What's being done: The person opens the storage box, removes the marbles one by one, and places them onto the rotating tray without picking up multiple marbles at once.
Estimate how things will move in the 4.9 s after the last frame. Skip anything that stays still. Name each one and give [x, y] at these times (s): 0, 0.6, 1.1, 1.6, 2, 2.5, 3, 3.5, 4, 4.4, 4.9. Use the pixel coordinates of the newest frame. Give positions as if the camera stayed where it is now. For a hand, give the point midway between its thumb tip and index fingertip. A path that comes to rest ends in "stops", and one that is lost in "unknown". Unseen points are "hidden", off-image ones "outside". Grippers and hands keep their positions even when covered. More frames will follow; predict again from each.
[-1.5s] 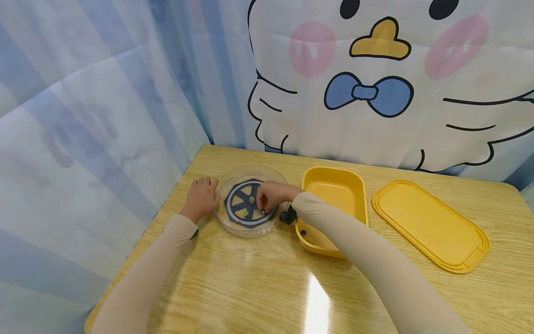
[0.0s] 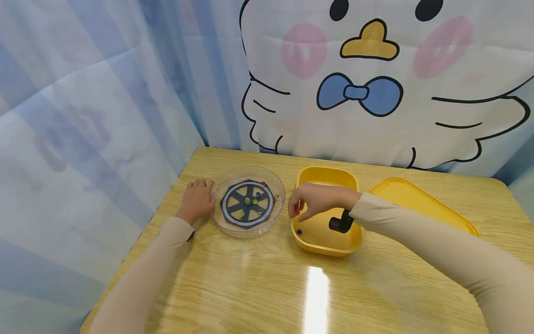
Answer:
blue marble: [300, 232] [300, 232] [300, 234] [304, 240] [306, 234] [310, 225] [304, 204] [267, 180] [250, 180] [248, 188] [247, 194]
right hand: [296, 220] [302, 231] [301, 237] [304, 243] [306, 236] [309, 226] [303, 208] [268, 183] [251, 182] [250, 188] [249, 193]

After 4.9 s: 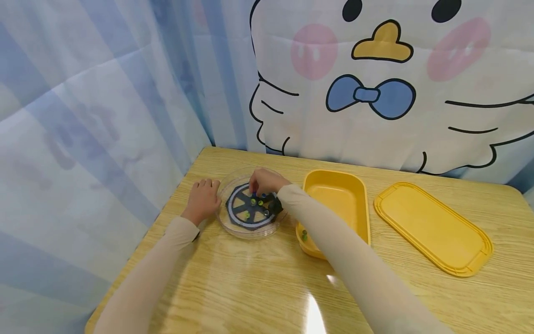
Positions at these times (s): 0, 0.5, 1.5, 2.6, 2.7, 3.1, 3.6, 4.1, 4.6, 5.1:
blue marble: [254, 195] [255, 194] hidden hidden hidden [240, 214] stops
clear glass marble: [305, 233] [305, 233] [305, 233] [306, 232] [306, 232] [307, 233] [308, 231] [309, 217] [293, 192] [266, 179]
right hand: [256, 194] [256, 191] [298, 221] [306, 233] [306, 234] [307, 235] [308, 232] [309, 218] [292, 195] [266, 181]

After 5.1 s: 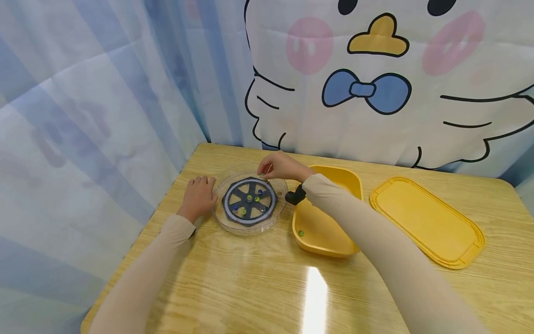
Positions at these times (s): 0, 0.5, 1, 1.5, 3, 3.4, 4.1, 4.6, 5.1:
clear glass marble: [262, 175] [251, 179] [249, 185] [249, 190] [243, 192] [243, 192] [243, 192] hidden hidden
green marble: [301, 233] [301, 233] [301, 233] [301, 233] [301, 233] [303, 233] [310, 239] [314, 233] [310, 212]
right hand: [262, 178] [252, 180] [251, 186] [251, 190] [304, 227] [304, 236] [311, 239] [313, 234] [308, 215]

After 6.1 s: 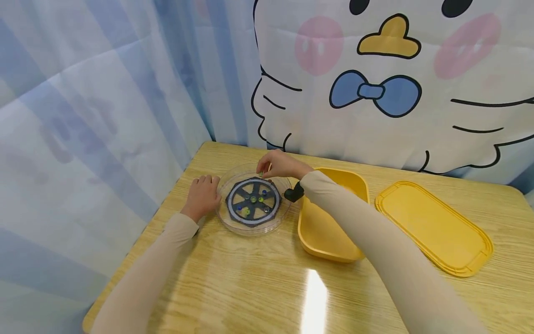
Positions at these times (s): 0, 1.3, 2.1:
green marble: [260, 175] [250, 189] [251, 195]
right hand: [261, 177] [250, 188] [256, 179]

